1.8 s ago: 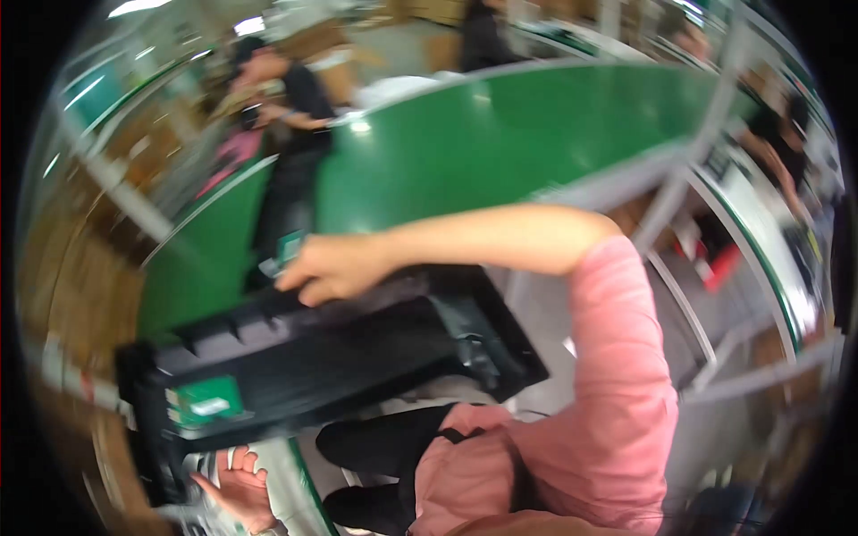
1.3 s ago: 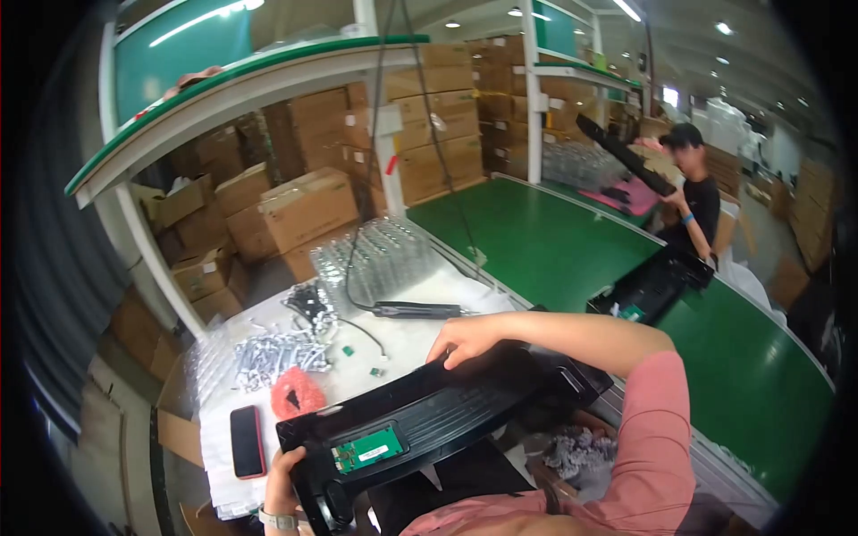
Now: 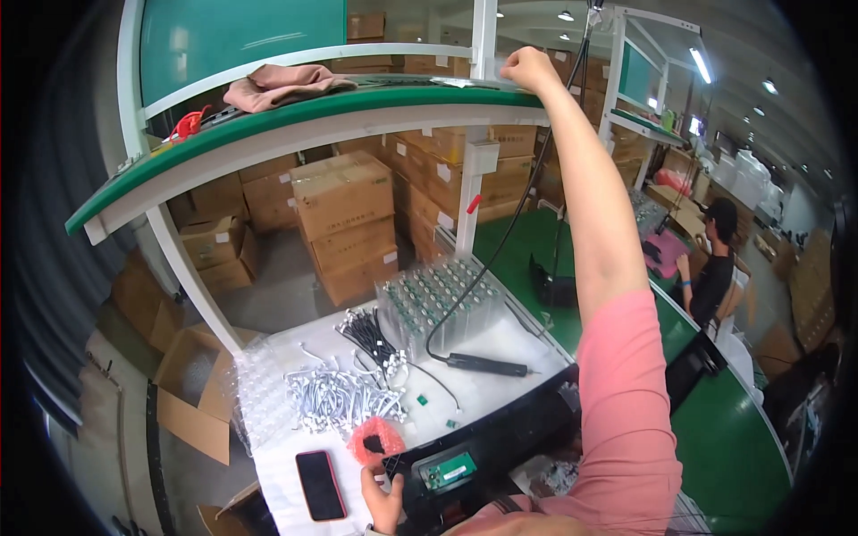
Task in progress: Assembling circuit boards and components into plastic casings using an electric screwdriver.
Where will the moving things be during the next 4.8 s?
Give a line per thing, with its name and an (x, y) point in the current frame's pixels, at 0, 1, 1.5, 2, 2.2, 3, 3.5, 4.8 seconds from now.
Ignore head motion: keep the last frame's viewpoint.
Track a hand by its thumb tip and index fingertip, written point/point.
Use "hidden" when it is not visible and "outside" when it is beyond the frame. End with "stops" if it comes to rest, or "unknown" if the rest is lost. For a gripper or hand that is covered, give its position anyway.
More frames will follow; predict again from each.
long black plastic casing: (503, 449) (553, 437) stops
clear plastic cup: hidden (587, 479) (648, 485) outside outside outside outside outside
left hand: (400, 483)/(381, 470) (587, 500)/(616, 456) (646, 499)/(658, 472) outside/(601, 529) outside/(603, 535) outside outside outside
right hand: (502, 73)/(508, 68) (600, 472)/(596, 452) outside unknown

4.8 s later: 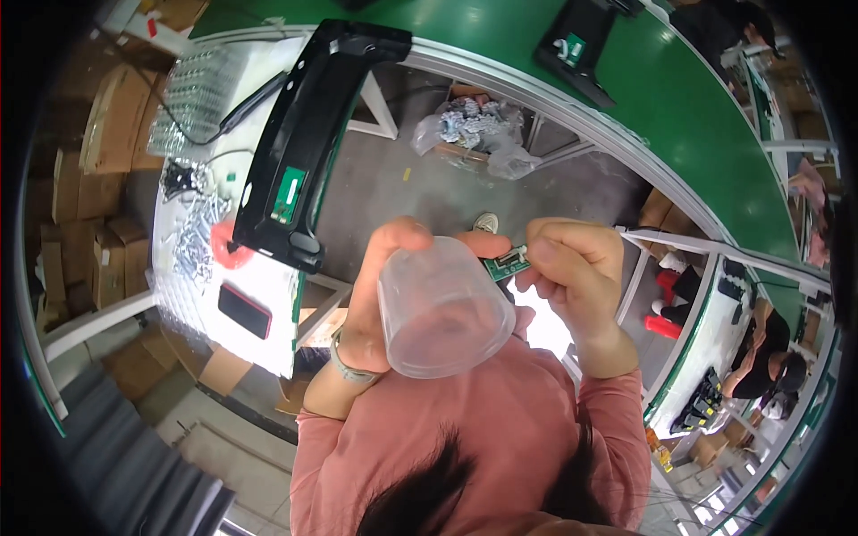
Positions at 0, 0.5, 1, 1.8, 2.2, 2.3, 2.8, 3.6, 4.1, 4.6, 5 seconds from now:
clear plastic cup: (442, 306) (379, 269) (312, 229) hidden hidden hidden hidden hidden hidden hidden hidden
small green circuit board: (507, 264) (414, 269) (346, 220) hidden hidden hidden hidden hidden hidden hidden hidden
red stool with white cushion: (539, 322) (539, 322) (539, 322) (539, 322) (539, 322) (539, 322) (517, 317) (463, 228) (467, 259) (458, 238) (433, 271)
left hand: (319, 375)/(411, 233) (316, 286)/(371, 200) (278, 243)/(323, 205) (266, 290)/(269, 279) (255, 260)/(256, 257) (275, 249)/(276, 247) (293, 216)/(291, 218) (287, 218)/(288, 218) (278, 220)/(278, 219) (264, 214)/(265, 212) (253, 255)/(252, 253)
right hand: (537, 243)/(529, 277) (405, 295)/(444, 298) (329, 275)/(298, 235) unknown

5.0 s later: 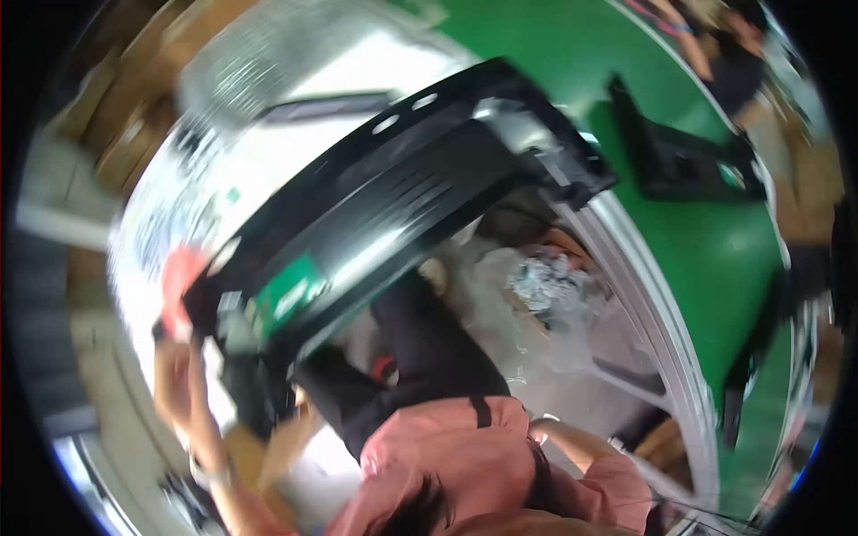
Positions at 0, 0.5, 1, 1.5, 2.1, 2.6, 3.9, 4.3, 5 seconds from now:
long black plastic casing: (389, 208) (351, 236) (342, 254) (324, 260) (303, 257) stops
long black plastic casing: (684, 161) (688, 155) (624, 74) (511, 15) (317, 23) stops
red stool with white cushion: (417, 424) (350, 454) stops
black electric screwdriver: (324, 107) (324, 107) (324, 107) (324, 107) (344, 104) (92, 154) (167, 277) (229, 215) (319, 205)
left hand: (196, 356)/(195, 352) (213, 359)/(205, 349) (227, 367)/(201, 333) (219, 358)/(202, 346) (190, 290)/(189, 283) (167, 316)/(186, 321) (236, 356)/(239, 348) (200, 356)/(210, 336) (219, 225)/(212, 233)
right hand: (513, 435)/(529, 429) (718, 154)/(732, 171) (670, 78)/(671, 73) outside (336, 119)/(331, 93) unknown

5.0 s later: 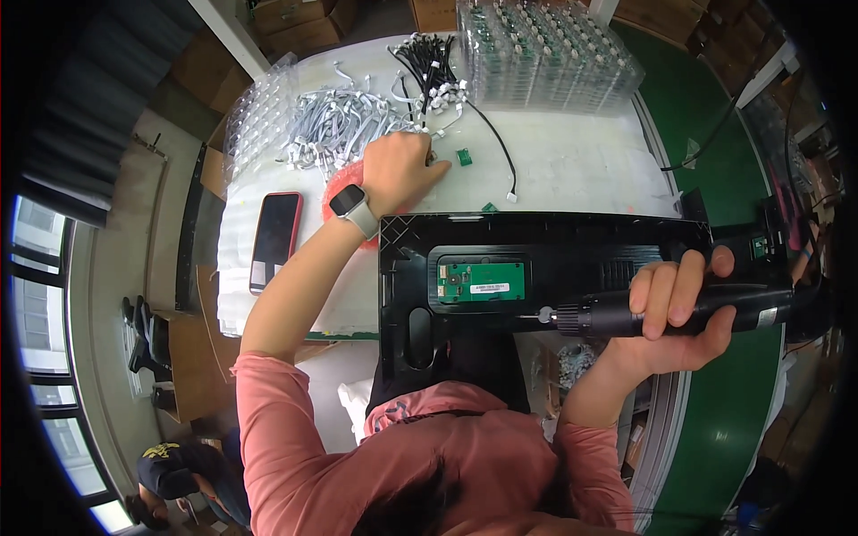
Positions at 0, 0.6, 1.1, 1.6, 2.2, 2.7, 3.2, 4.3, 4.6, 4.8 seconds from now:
black electric screwdriver: (670, 311) (658, 304) (652, 302) (619, 282) (573, 228) (558, 205) (540, 190) (587, 160) (579, 157) (588, 160)
small green circuit board: hidden hidden (441, 175) (460, 250) hidden hidden hidden (465, 259) stops
left hand: (436, 163)/(419, 162) (435, 155)/(417, 153) (427, 186)/(431, 179) (440, 239)/(444, 230) (467, 248)/(459, 246) (476, 246)/(486, 238) (464, 260)/(495, 238) (424, 145)/(420, 137) (417, 137)/(416, 130) (405, 106)/(398, 108)
right hand: (730, 317)/(720, 260) (708, 310)/(697, 251) (710, 307)/(694, 227) (661, 306)/(632, 213) (512, 240)/(512, 177) (459, 227)/(474, 181) (442, 233)/(453, 192) (582, 166)/(587, 136) (567, 161)/(569, 137) (526, 169)/(520, 157)

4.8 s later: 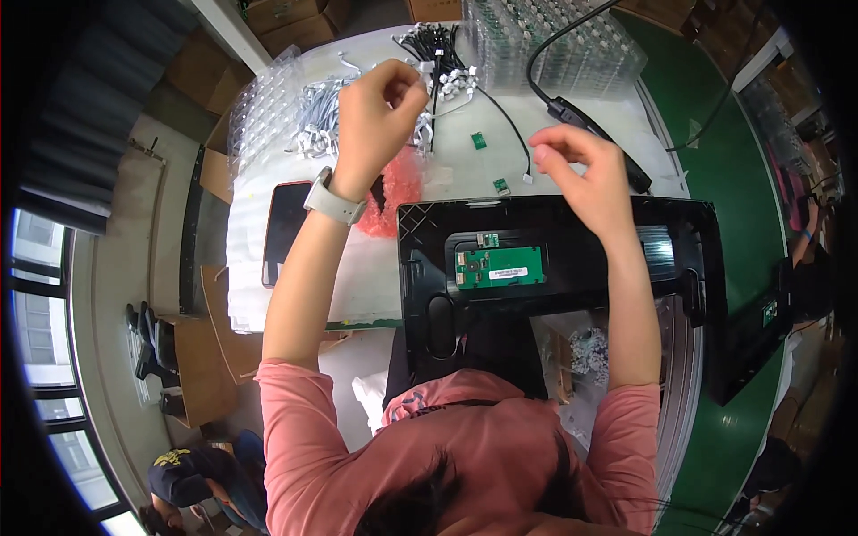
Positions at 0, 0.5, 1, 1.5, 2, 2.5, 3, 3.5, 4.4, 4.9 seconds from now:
short white ribbon cable: (421, 78) (338, 118) (444, 171) (487, 252) (461, 258) (430, 261) (471, 249) (454, 242) stops
left hand: (420, 90)/(413, 93) (334, 96)/(332, 105) (387, 144)/(362, 128) (468, 249)/(479, 236) (437, 251)/(439, 251) (459, 237)/(459, 237) (459, 249)/(463, 239) (443, 208)/(444, 198) (437, 211)/(449, 200) (447, 207)/(447, 199)
right hand: (543, 150)/(537, 138) (458, 166)/(454, 155) (469, 180)/(473, 151) (489, 247)/(504, 211) (534, 247)/(546, 236) (530, 248)/(535, 235) (506, 251)/(501, 236) (481, 243)/(491, 242) (516, 290)/(526, 287) (530, 290)/(543, 298)

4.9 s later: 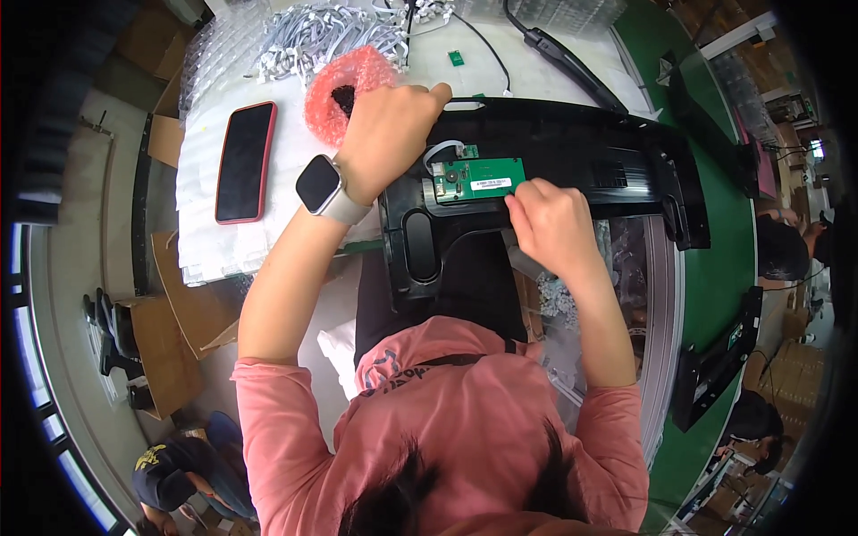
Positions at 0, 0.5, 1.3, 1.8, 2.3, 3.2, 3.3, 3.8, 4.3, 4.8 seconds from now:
long black plastic casing: (543, 161) (538, 159) (534, 159) (555, 172) (652, 185) (724, 189) (724, 189) (724, 189) (724, 189) hidden
long black plastic casing: (717, 359) (717, 359) (717, 359) (715, 380) (730, 413) (639, 199) (600, 213) (530, 144) stops
black electric screwdriver: (575, 68) (575, 68) (575, 68) (575, 68) (575, 68) (575, 68) (575, 68) (575, 68) (601, 39) (725, 147)
short white ribbon cable: (440, 147) (440, 147) (440, 147) (429, 142) (609, 169) hidden hidden hidden hidden hidden
left hand: (424, 114)/(424, 105) (416, 113)/(427, 101) (425, 113)/(422, 99) (336, 184)/(346, 179) (551, 177)/(551, 172) (480, 130)/(485, 121) (374, 100)/(377, 90) (346, 110)/(344, 104) (346, 98)/(344, 95) (528, 175)/(521, 176)
right hand: (515, 201)/(530, 208) (554, 271)/(567, 265) (532, 207)/(526, 192) (695, 412)/(700, 418) (703, 417)/(704, 416) (719, 249)/(722, 239) (680, 204)/(680, 191) (605, 117)/(597, 102) (588, 40)/(592, 15) (791, 184)/(775, 93)

